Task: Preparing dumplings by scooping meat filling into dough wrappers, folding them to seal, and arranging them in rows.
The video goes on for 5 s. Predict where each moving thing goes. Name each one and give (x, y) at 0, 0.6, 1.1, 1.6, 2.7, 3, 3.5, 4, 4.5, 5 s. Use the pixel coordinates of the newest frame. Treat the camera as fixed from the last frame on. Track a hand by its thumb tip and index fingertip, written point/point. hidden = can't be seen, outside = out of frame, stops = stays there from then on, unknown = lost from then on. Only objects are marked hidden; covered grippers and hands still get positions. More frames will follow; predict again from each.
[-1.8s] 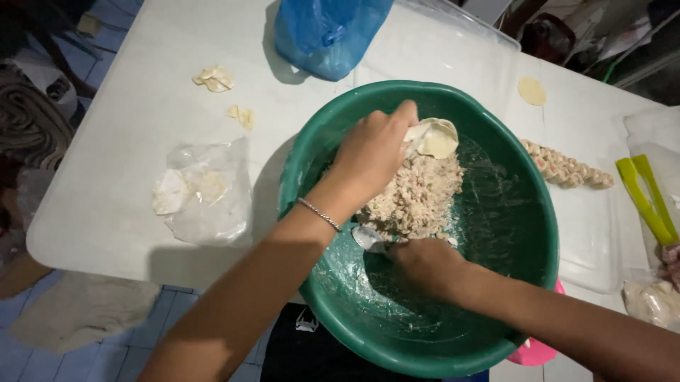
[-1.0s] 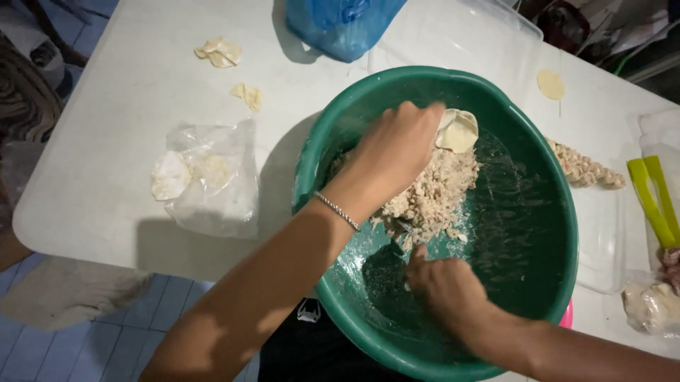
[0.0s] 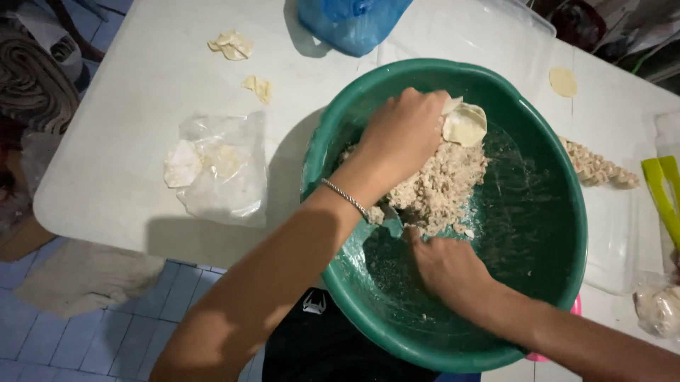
metal spoon: (393, 216) (442, 223) (451, 224) (404, 291) (503, 222) (461, 230) (454, 244) (575, 169) (566, 189) (499, 231)
dough wrapper (dumpling): (450, 107) (418, 152) (392, 135) (387, 170) (416, 207) (422, 229) (386, 220) (494, 235) (509, 302) (436, 222)
left hand: (417, 119)/(432, 128) (414, 142)/(432, 127) (374, 120)/(388, 96) (368, 188)/(404, 143) (401, 241)/(379, 185) (406, 225)/(394, 198) (363, 218)/(370, 198) (552, 298)/(485, 208) (631, 351)/(592, 270) (430, 236)/(487, 193)
right hand: (438, 256)/(412, 225) (492, 253)/(484, 274) (496, 257)/(485, 268) (429, 310)/(460, 319) (539, 268)/(555, 303) (501, 281)/(512, 290) (495, 283)/(495, 289) (515, 250)/(508, 227) (510, 289)/(523, 275) (557, 279)/(564, 310)

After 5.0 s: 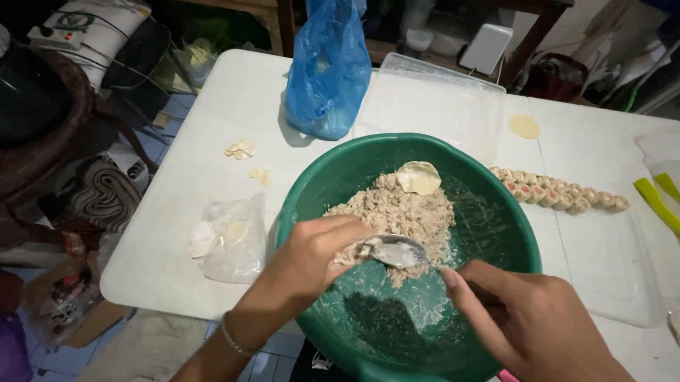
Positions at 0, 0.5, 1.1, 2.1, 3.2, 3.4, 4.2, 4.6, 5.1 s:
metal spoon: (404, 253) (395, 251) (387, 270) (423, 247) (369, 278) (381, 263) (429, 239) (391, 250) (399, 246)
dough wrapper (dumpling): (355, 251) (361, 249) (371, 263) (348, 239) (356, 262) (339, 238) (356, 241) (365, 244) (363, 238)
left hand: (358, 264)/(382, 224) (392, 276)/(387, 237) (371, 260)/(381, 271) (360, 271)/(356, 248) (328, 257)/(358, 260) (340, 260)/(349, 240) (367, 265)/(361, 248) (383, 268)/(384, 244) (376, 263)/(381, 233)
right hand: (449, 284)/(468, 312) (434, 288)/(449, 296) (422, 292)/(428, 323) (463, 281)/(467, 292) (393, 299)/(399, 329) (413, 282)/(405, 305) (470, 269)/(472, 283) (428, 282)/(434, 282) (431, 280)/(438, 292)

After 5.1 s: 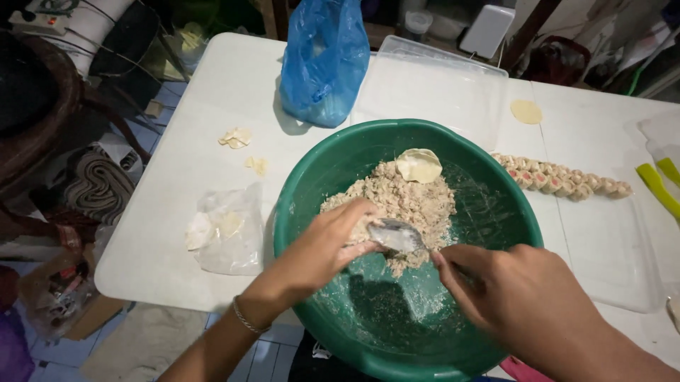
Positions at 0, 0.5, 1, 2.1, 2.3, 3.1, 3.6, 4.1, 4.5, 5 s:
metal spoon: (402, 238) (381, 250) (380, 245) (382, 242) (414, 244) (413, 266) stops
dough wrapper (dumpling): (363, 229) (351, 245) (359, 243) (360, 242) (338, 210) (377, 237) (388, 297) (407, 311) (364, 312) (370, 318)
left hand: (377, 255)/(382, 224) (373, 257)/(383, 237) (382, 263)/(385, 233) (382, 253)/(387, 232) (361, 227)/(356, 204) (360, 252)/(370, 179) (324, 224)/(411, 214) (411, 341)/(414, 296) (389, 317)/(386, 308) (388, 330)/(389, 311)
right hand: (435, 272)/(442, 284) (424, 275)/(425, 285) (418, 272)/(428, 283) (418, 271)/(426, 274) (445, 270)/(458, 285) (389, 271)/(394, 218) (385, 322)/(377, 274) (444, 316)/(441, 305) (596, 295)/(599, 282) (545, 300)/(546, 292)

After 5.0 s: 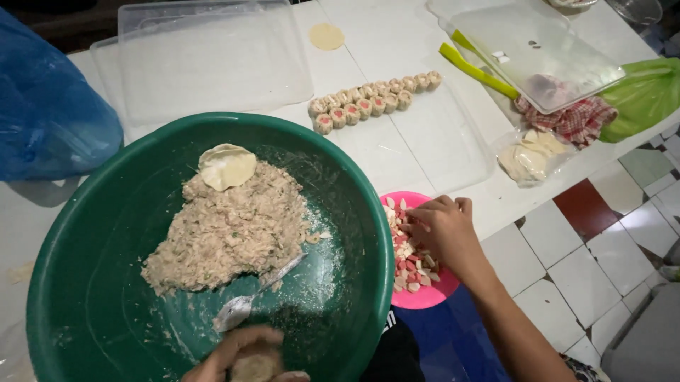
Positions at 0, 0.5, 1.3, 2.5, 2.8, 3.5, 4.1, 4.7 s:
dough wrapper (dumpling): (255, 366) (232, 375) (320, 312) (270, 357) (266, 363) (227, 355) (219, 351) (322, 294)
left hand: (277, 366)/(275, 338) outside/(257, 367) (353, 317)/(344, 293) (309, 376)/(300, 358) (301, 357)/(279, 373) (287, 378)/(241, 366) (171, 351)/(157, 260) (158, 344)/(256, 268)
right hand: (408, 224)/(406, 216) (383, 229)/(378, 218) (385, 354)/(373, 332) outside/(317, 357) outside/(273, 366) outside/(278, 330) (223, 381)/(199, 340) (323, 314)/(305, 273)

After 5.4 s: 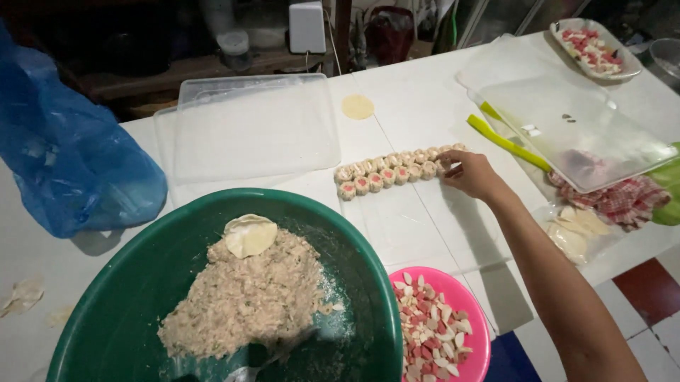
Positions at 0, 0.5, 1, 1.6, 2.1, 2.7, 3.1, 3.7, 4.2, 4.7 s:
metal spoon: (253, 370) (253, 370) (253, 370) outside outside (228, 378) outside (189, 299) (248, 282) (255, 278)
round dough wrapper: hidden hidden hidden (253, 232) (252, 232) (228, 240) (205, 251) (166, 367) (226, 326) (229, 343)
right hand: (447, 182)/(440, 159) (444, 180)/(440, 156) (451, 178)/(452, 148) (311, 361)/(310, 329) (302, 338)/(312, 334) (282, 357)/(275, 346) (274, 375)/(271, 362) (210, 354)/(211, 309) (260, 330)/(257, 320) (256, 318)/(259, 316)

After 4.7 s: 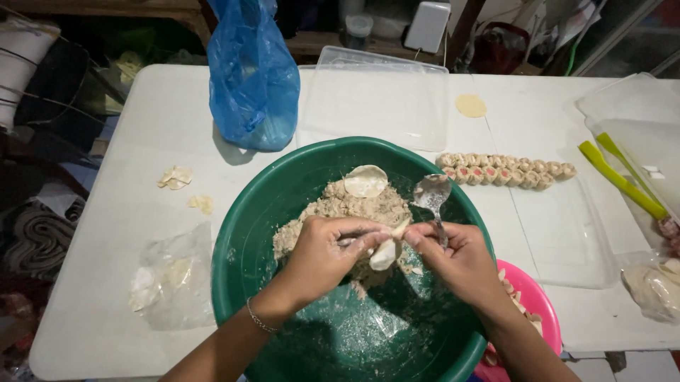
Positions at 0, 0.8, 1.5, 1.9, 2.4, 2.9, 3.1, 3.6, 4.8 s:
metal spoon: (433, 198) (417, 203) (413, 206) (427, 186) (418, 189) (381, 155) (358, 155) hidden (378, 251)
round dough wrapper: (387, 246) (385, 243) (388, 249) (380, 236) (374, 238) (233, 156) (267, 168) (271, 175) (347, 263)
round dough wrapper: hidden hidden hidden (404, 238) (394, 241) (400, 212) (368, 188) (359, 184) (359, 184)
left hand: (384, 237)/(388, 233) (380, 241)/(390, 235) (385, 249)/(397, 233) (356, 221)/(370, 210) (364, 223)/(379, 224) (203, 145)/(218, 136) (253, 158)/(255, 149) (262, 179)/(275, 162) (305, 242)/(346, 225)
right hand: (403, 238)/(401, 239) (399, 251)/(401, 243) (402, 242)/(395, 236) (426, 230)/(415, 230) (399, 236)/(407, 231) (383, 204)/(387, 200) (364, 191)/(381, 180) (306, 274)/(305, 264) (404, 268)/(420, 310)

